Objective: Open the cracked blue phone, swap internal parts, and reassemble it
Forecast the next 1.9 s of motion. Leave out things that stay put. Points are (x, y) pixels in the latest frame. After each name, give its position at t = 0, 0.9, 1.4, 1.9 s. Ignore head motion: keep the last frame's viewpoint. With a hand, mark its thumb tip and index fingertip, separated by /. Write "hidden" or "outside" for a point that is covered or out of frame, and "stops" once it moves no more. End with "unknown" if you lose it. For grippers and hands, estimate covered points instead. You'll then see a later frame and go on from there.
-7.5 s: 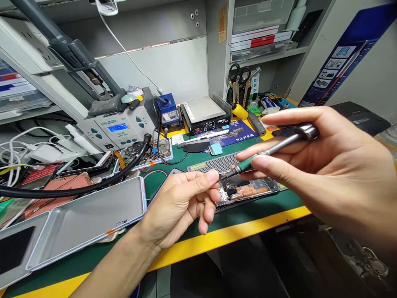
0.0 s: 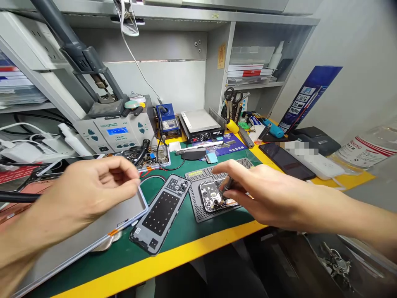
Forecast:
green-grip precision screwdriver: (225, 186) (240, 154) (241, 153) (223, 174)
right hand: (237, 191)/(218, 182) (233, 157)/(239, 134) (234, 157)/(240, 134) (226, 182)/(209, 160)

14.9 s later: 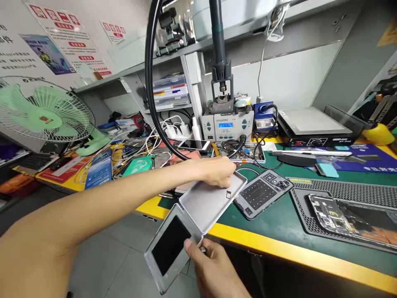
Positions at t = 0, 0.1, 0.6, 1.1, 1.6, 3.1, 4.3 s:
green-grip precision screwdriver: hidden hidden (160, 229) (161, 210) (168, 232) outside outside
open hinged metal case with black pad: (194, 219) (190, 218) (185, 188) (181, 181) (186, 182) stops
right hand: (185, 236)/(188, 248) (179, 235)/(176, 246) (155, 189)/(151, 194) (156, 177)/(149, 183) (159, 191)/(152, 198) outside outside

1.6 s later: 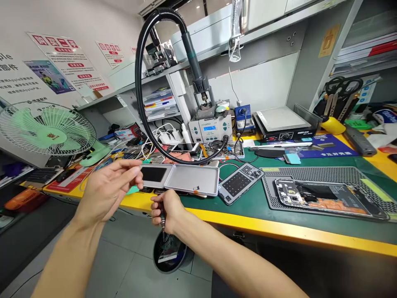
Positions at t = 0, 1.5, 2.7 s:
green-grip precision screwdriver: (163, 220) outside outside
left hand: (143, 169)/(142, 165) (293, 230)/(310, 260) (307, 239)/(314, 263)
right hand: (154, 187)/(149, 194) outside (390, 259)/outside

